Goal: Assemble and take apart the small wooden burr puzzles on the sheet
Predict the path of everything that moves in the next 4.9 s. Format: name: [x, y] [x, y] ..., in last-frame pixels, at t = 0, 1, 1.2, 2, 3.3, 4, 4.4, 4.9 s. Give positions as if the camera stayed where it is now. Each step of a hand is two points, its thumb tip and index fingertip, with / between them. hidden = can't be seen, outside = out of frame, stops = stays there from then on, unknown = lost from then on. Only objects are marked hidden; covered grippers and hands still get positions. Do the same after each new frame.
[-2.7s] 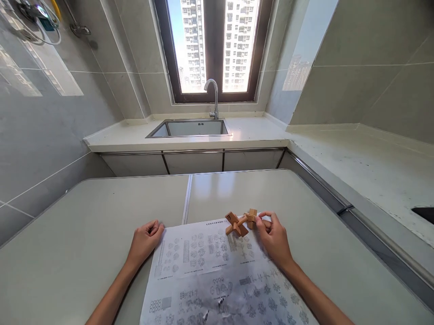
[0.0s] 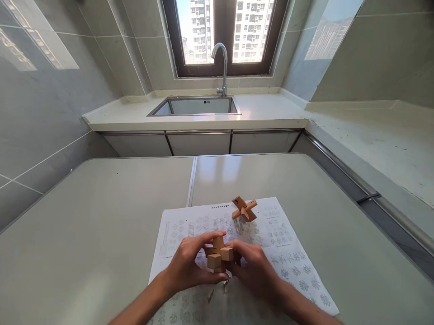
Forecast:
light wooden notched puzzle bar: [218, 253] [219, 250] [220, 248] [214, 247] [195, 222] [190, 215] stops
light wooden notched puzzle bar: hidden hidden hidden hidden [216, 238] [213, 240] [212, 243] [185, 221]
light wooden notched puzzle bar: hidden hidden hidden hidden [228, 233] [225, 235] [222, 244] [207, 242]
left hand: [226, 277]/[223, 236] [228, 277]/[224, 232] [228, 278]/[225, 229] [221, 275]/[221, 238] [204, 232]/[197, 213] [212, 248]/[214, 239] [213, 249]/[216, 247] [188, 225]/[182, 230]
right hand: [224, 260]/[223, 260] [227, 254]/[226, 259] [228, 255]/[226, 256] [222, 259]/[224, 264] [234, 243]/[236, 254] [230, 246]/[234, 257] [228, 256]/[235, 266] [213, 255]/[223, 265]

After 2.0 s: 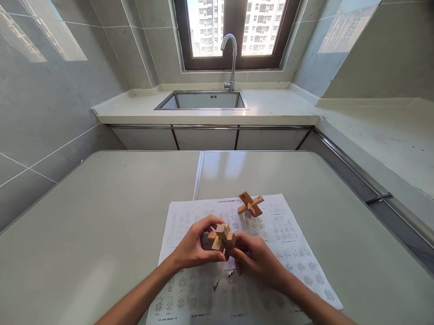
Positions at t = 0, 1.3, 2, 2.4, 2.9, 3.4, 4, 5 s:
light wooden notched puzzle bar: [221, 237] [202, 213] [197, 207] [197, 207] [197, 207] [197, 207] [187, 217] [183, 213]
light wooden notched puzzle bar: hidden [223, 229] [220, 231] [219, 234] [192, 211] [186, 214] [181, 220] [178, 216]
light wooden notched puzzle bar: hidden [234, 225] [231, 226] [229, 235] [214, 232] [203, 213] [195, 215] [189, 210]
left hand: [228, 263]/[226, 230] [209, 224]/[203, 205] [218, 239]/[221, 230] [220, 240]/[222, 238] [195, 215]/[189, 220] [186, 219]/[180, 224] [193, 229]/[192, 209] [190, 218]/[191, 202]
right hand: [228, 249]/[229, 254] [240, 234]/[241, 246] [236, 237]/[239, 248] [235, 246]/[240, 256] [219, 245]/[229, 254] [209, 216]/[216, 227] [198, 224]/[203, 222] [251, 215]/[252, 211]

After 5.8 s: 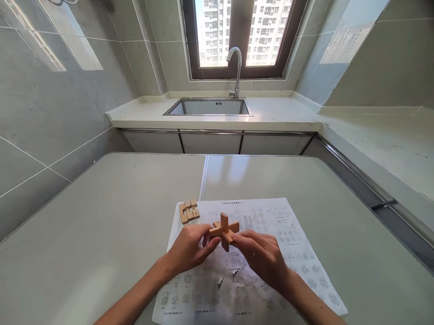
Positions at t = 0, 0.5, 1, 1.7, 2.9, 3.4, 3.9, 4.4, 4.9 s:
brown flat notched puzzle slat: [224, 231] [223, 229] [224, 228] [222, 234] [218, 249] [221, 256] [221, 257] [224, 254] [222, 244]
left hand: [218, 238]/[214, 243] [216, 236]/[219, 239] [216, 237]/[216, 242] [215, 240]/[214, 249] [224, 290]/[230, 236] [231, 293]/[232, 235] [234, 299]/[231, 234] [233, 292]/[231, 230] [224, 257]/[228, 226]
right hand: [238, 242]/[230, 242] [228, 241]/[229, 257] [229, 240]/[232, 254] [227, 247]/[239, 263] [223, 261]/[226, 272] [222, 270]/[222, 283] [223, 268]/[227, 284] [220, 266]/[225, 287] [218, 262]/[227, 291]

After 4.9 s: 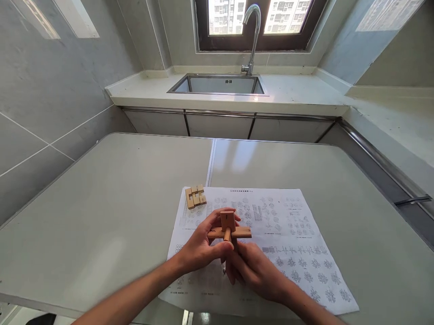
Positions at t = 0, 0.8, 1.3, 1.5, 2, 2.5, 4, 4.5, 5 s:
brown flat notched puzzle slat: [229, 230] [237, 219] [240, 213] [241, 212] [249, 212] [257, 211] [243, 214] stops
brown flat slotted puzzle slat: hidden [242, 218] [245, 213] [245, 212] [238, 216] [239, 213] [239, 225] [243, 231] [249, 232]
left hand: [234, 246]/[237, 213] [229, 226]/[230, 223] [227, 226]/[230, 224] [227, 226]/[230, 226] [225, 224]/[226, 226] [224, 225]/[227, 224] [232, 211]/[226, 225] [229, 219]/[225, 230] [227, 226]/[219, 235]
right hand: [225, 249]/[233, 276] [239, 235]/[240, 260] [244, 227]/[244, 250] [247, 225]/[247, 248] [257, 224]/[254, 249] [259, 225]/[253, 246] [265, 227]/[241, 211] [259, 236]/[241, 217] [258, 232]/[244, 220]

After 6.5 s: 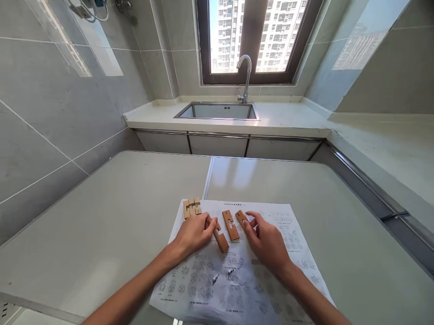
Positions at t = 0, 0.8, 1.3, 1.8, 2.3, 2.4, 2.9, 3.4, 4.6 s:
brown flat notched puzzle slat: [231, 226] [231, 226] [225, 234] [193, 258] [178, 244] stops
brown flat notched puzzle slat: [220, 237] [221, 232] [205, 246] [186, 263] [167, 246] stops
brown flat slotted puzzle slat: [243, 222] [240, 226] [233, 233] [203, 253] [189, 241] stops
left hand: [217, 219]/[208, 231] [223, 214]/[218, 218] [238, 250]/[238, 219] [199, 267]/[211, 240] [173, 232]/[173, 210] [169, 211]/[171, 203] [176, 189]/[178, 194] stops
right hand: [245, 221]/[244, 216] [243, 224]/[241, 220] [240, 231]/[232, 225] [241, 232]/[234, 229] [241, 233]/[235, 231] [241, 233]/[236, 232] [242, 231]/[238, 234] [249, 235]/[248, 243] [250, 236]/[251, 249]

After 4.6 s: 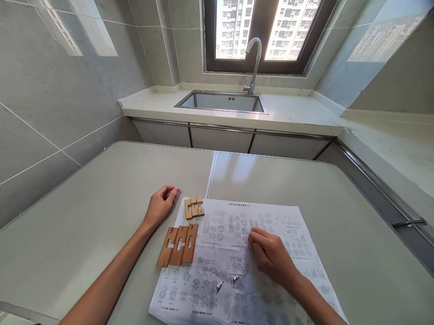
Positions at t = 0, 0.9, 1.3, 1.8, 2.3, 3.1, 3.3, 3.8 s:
left hand: [179, 189]/[180, 193] [180, 189]/[180, 193] [180, 189]/[180, 193] [180, 190]/[180, 193] [180, 189]/[180, 194] [211, 222]/[207, 200] [211, 218]/[207, 197] [217, 215]/[211, 195]

